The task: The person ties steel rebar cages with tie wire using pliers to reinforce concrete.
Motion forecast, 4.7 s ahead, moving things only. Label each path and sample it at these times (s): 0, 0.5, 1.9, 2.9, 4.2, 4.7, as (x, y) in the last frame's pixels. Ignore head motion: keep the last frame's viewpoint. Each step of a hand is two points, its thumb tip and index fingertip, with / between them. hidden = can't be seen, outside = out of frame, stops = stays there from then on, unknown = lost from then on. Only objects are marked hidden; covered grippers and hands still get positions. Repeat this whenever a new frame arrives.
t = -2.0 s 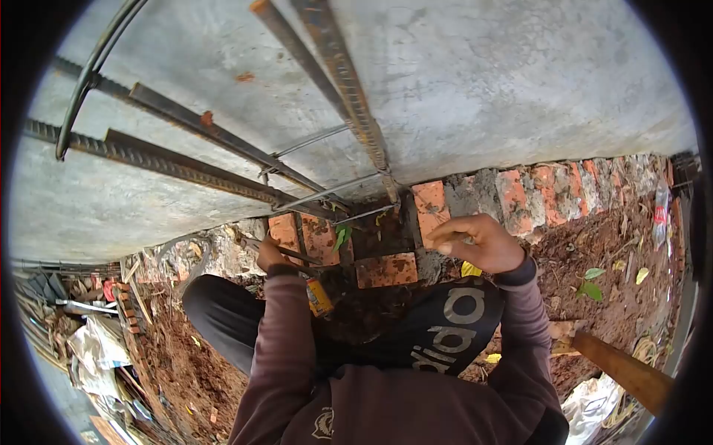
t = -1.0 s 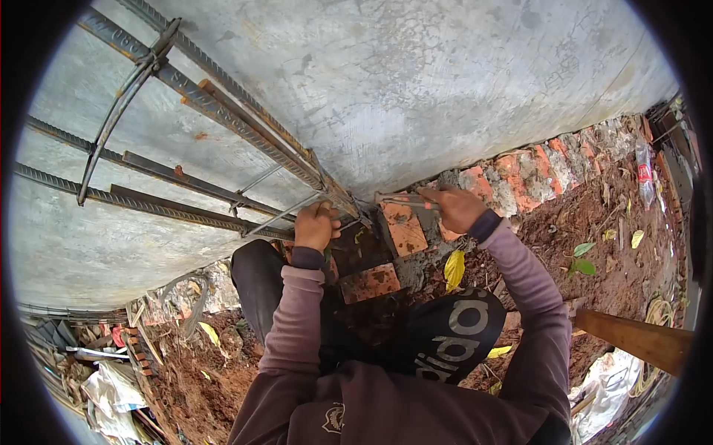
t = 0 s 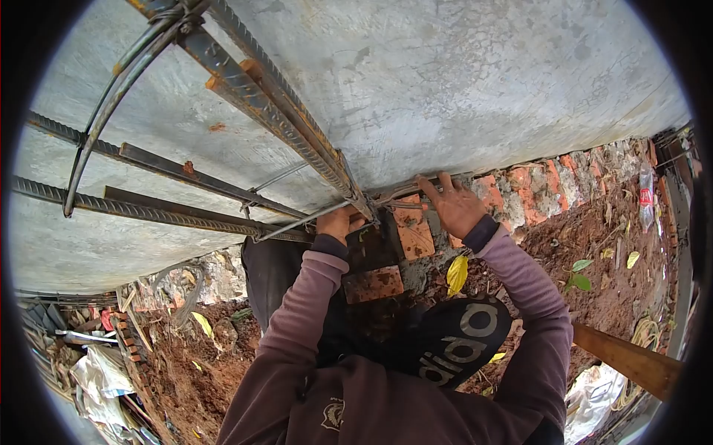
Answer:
metal pliers: (403, 198) (408, 203) (413, 216) (431, 216) stops
left hand: (352, 193)/(354, 195) (348, 194)/(353, 193) (391, 210)/(413, 210) (390, 185)/(406, 200) (404, 195)/(421, 195) (410, 188)/(416, 193)
right hand: (443, 205)/(427, 177) (428, 222)/(433, 219) (428, 228)/(431, 237) (462, 240)/(461, 213) (450, 230)/(443, 223) (455, 227)/(450, 199)

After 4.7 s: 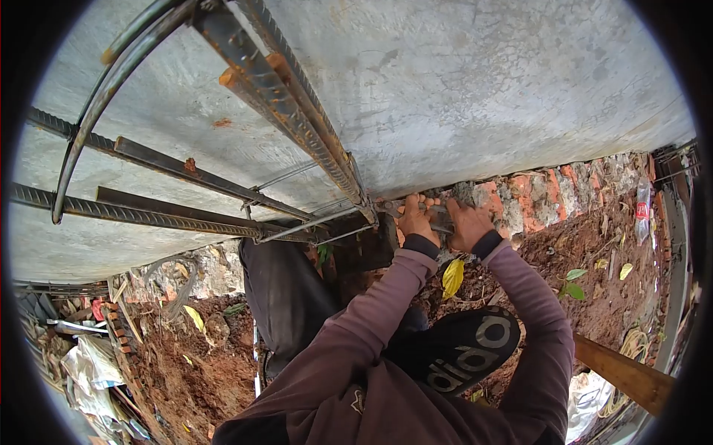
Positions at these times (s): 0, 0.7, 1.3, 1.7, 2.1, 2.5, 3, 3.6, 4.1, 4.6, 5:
metal pliers: (432, 220) (433, 201) (434, 205) (431, 208) (437, 205) (432, 205) (434, 230) (463, 235) (510, 224) (503, 208) (503, 208)
short piece of tie wire: hidden hidden hidden hidden hidden hidden hidden hidden hidden (473, 253) (427, 213)
left hand: (413, 191)/(419, 196) (413, 183)/(422, 190) (410, 180)/(418, 193) (413, 193)/(420, 197) (409, 180)/(421, 187) (412, 185)/(417, 195) (440, 214)/(439, 217) (463, 237)/(464, 228) (438, 229)/(441, 225) (484, 262)/(494, 257) (429, 252)/(420, 216)
right hand: (456, 232)/(453, 204) (453, 208)/(455, 196) (463, 209)/(463, 189) (457, 235)/(464, 232) (465, 198)/(463, 181) (455, 208)/(453, 195) (452, 252)/(456, 246) (459, 260)/(447, 254) (503, 228)/(503, 217) (480, 255)/(464, 248) (468, 211)/(453, 206)

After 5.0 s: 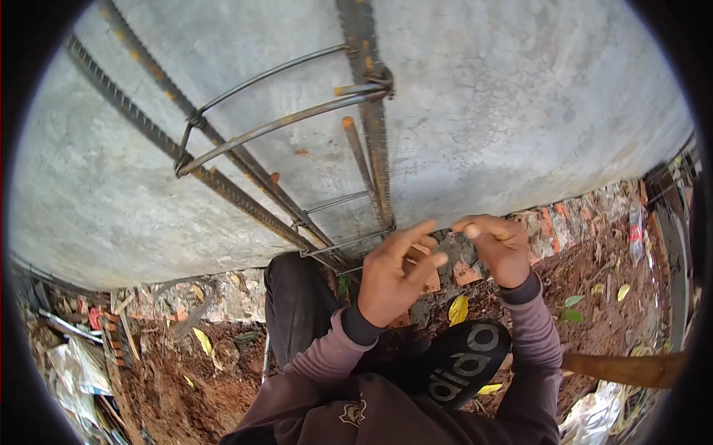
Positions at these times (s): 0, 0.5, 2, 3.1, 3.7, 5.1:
short piece of tie wire: (441, 230) (435, 244) (379, 204) (383, 218) (377, 218) hidden
left hand: (443, 259)/(436, 233) (431, 254)/(428, 238) (370, 220)/(362, 229) (372, 220)/(365, 219) (366, 222)/(361, 219) (361, 214)/(358, 211)
right hand: (470, 227)/(459, 226) (453, 250)/(442, 245) (403, 199)/(393, 190) (389, 221)/(388, 225) (383, 218)/(383, 232) (386, 220)/(396, 228)

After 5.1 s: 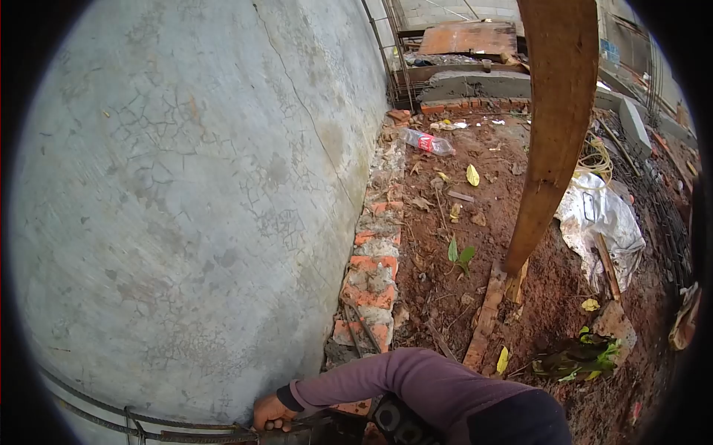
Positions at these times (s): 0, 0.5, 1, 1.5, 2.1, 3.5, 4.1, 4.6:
short piece of tie wire: hidden hidden hidden hidden (265, 437) (261, 429) (255, 422) (248, 423)
left hand: (248, 438)/(247, 438) (248, 438)/(240, 436) (251, 436)/(246, 435) (250, 441)/(249, 439) outside/(271, 442) (257, 436)/(258, 438) (248, 435)/(241, 433) (246, 433)/(239, 430)
right hand: (258, 430)/(266, 427) (257, 428)/(264, 426) (261, 423)/(266, 420) (260, 427)/(261, 432) (259, 426)/(258, 432) (265, 421)/(254, 423) (255, 419)/(248, 420) (255, 413)/(248, 415)

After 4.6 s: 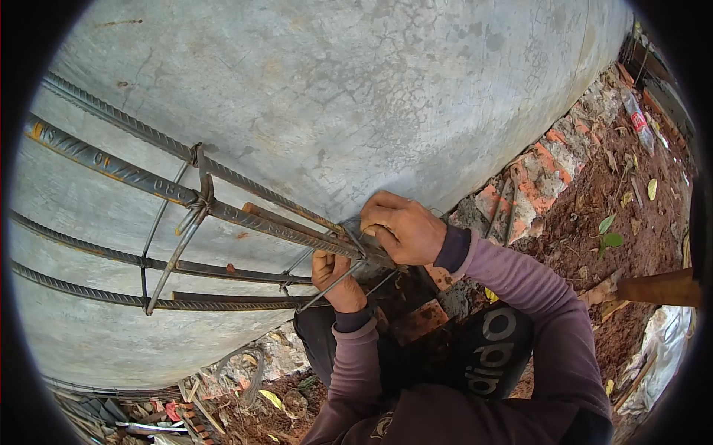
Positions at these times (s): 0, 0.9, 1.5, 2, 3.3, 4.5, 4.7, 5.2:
short piece of tie wire: (359, 236) (352, 224) (349, 214) (347, 233) (324, 230) (337, 235) stops
left hand: (342, 245)/(336, 238) (340, 250)/(340, 246) (345, 248)/(328, 229) (344, 248)/(325, 230) (342, 251)/(315, 240) (342, 248)/(329, 243) (344, 248)/(333, 245) (347, 247)/(335, 240)
right hand: (381, 229)/(371, 226) (379, 224)/(365, 218) (377, 209)/(363, 204) (380, 231)/(361, 223) (331, 218)/(321, 202) (340, 223)/(333, 223) (339, 225)/(334, 226) (342, 228)/(332, 229)

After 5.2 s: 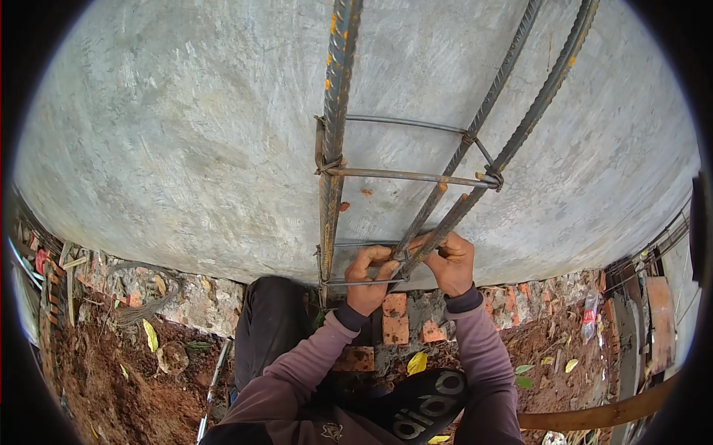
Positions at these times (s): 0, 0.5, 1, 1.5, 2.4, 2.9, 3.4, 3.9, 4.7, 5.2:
short piece of tie wire: (403, 251) (402, 250) (402, 250) (401, 250) (404, 262) (399, 249) (398, 242) (400, 237) (418, 224) (412, 236)
left hand: (394, 263)/(387, 251) (395, 263)/(385, 243) (392, 262)/(389, 249) (401, 278)/(394, 258) (400, 280)/(395, 274) (395, 238)/(390, 240) (398, 228)/(390, 221) (397, 226)/(394, 224) (404, 233)/(411, 225) (394, 259)/(391, 246)
right hand: (419, 248)/(415, 244) (416, 261)/(415, 247) (418, 263)/(410, 253) (422, 266)/(413, 261) (423, 263)/(413, 251) (423, 261)/(414, 247) (422, 263)/(413, 245) (422, 262)/(414, 247) (426, 265)/(440, 222) (424, 265)/(428, 224)

